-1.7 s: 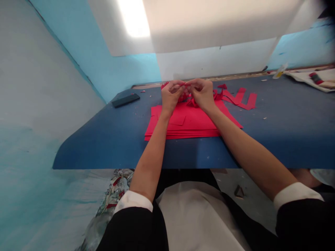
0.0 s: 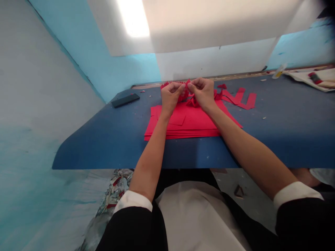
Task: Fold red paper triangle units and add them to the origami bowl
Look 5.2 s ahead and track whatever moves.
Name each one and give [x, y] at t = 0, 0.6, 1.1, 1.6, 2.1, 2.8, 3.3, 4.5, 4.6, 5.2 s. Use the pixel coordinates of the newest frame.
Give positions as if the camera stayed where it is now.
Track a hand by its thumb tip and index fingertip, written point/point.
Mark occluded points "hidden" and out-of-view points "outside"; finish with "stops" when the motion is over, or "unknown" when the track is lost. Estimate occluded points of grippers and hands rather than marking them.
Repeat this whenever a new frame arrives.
left hand: [189, 81]/[183, 88] [189, 81]/[182, 86] [187, 82]/[180, 85] [190, 85]/[182, 82] [188, 87]/[184, 84] [189, 84]/[184, 85] [188, 83]/[180, 86] [188, 83]/[183, 86] [188, 83]/[183, 85] [189, 84]/[182, 81]

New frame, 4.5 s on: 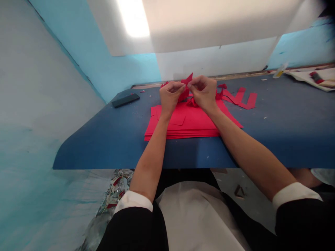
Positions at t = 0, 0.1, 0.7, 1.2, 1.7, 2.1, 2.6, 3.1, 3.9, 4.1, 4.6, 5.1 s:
left hand: [188, 84]/[183, 86] [188, 83]/[183, 86] [188, 84]/[182, 81] [187, 83]/[181, 89] [181, 81]/[177, 91] [180, 77]/[181, 86] [185, 80]/[182, 84] [185, 82]/[184, 82] [185, 84]/[183, 82] [189, 84]/[184, 84] [186, 83]/[183, 83] [189, 81]/[183, 86]

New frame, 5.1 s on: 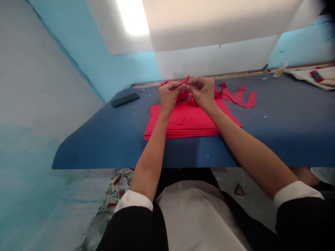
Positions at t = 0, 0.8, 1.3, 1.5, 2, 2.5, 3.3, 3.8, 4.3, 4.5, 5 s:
left hand: [188, 79]/[182, 84] [186, 81]/[180, 84] [188, 82]/[184, 85] [187, 82]/[183, 86] [181, 83]/[179, 86] [182, 82]/[179, 82] [187, 88]/[186, 84] stops
right hand: [181, 85]/[186, 86] [182, 84]/[189, 84] [188, 80]/[193, 80] [185, 81]/[192, 81] [192, 76]/[191, 78] [182, 82]/[184, 85] [189, 81]/[190, 94] [187, 80]/[190, 93] [183, 80]/[189, 93] [187, 76]/[189, 91] [186, 81]/[188, 93]

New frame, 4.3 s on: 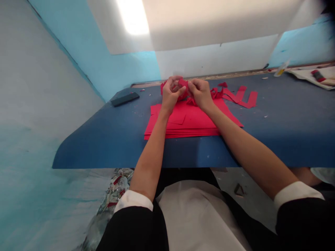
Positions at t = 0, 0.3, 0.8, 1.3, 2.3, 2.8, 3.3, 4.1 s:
left hand: [188, 84]/[182, 79] [189, 83]/[183, 79] [187, 85]/[183, 79] [182, 82]/[184, 79] [187, 81]/[185, 91] stops
right hand: [183, 79]/[190, 92] [187, 76]/[189, 91] [187, 81]/[188, 93] [182, 81]/[187, 95] [183, 83]/[188, 87] [182, 86]/[187, 90] [183, 90]/[188, 93] [182, 82]/[189, 86]

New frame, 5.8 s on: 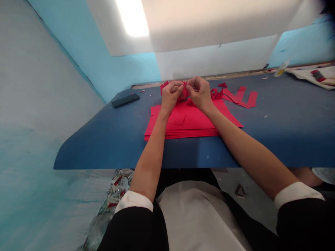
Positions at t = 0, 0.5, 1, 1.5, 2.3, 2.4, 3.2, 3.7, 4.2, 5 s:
small folded red paper piece: [185, 87] [184, 88] [184, 87] [184, 88] [184, 82] [183, 84] [184, 85] [182, 86] [182, 82] [182, 81]
left hand: [187, 81]/[182, 86] [183, 80]/[182, 87] [186, 87]/[180, 86] [185, 85]/[181, 87] [185, 82]/[180, 85] [186, 83]/[180, 86] [187, 85]/[185, 86] [178, 85]/[183, 83] [184, 82]/[181, 81] [185, 85]/[181, 80]

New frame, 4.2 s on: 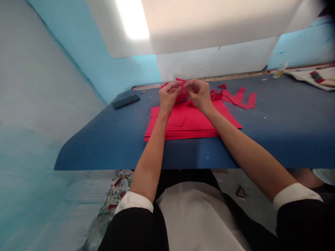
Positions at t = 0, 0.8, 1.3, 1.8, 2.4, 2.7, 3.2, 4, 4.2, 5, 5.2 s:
left hand: [184, 84]/[181, 83] [185, 87]/[181, 81] [186, 86]/[181, 81] [187, 86]/[181, 82] [183, 86]/[180, 81] [183, 86]/[180, 81] [186, 87]/[182, 82] [189, 89]/[184, 85] [189, 88]/[184, 85] [188, 87]/[184, 87] [188, 86]/[184, 88]

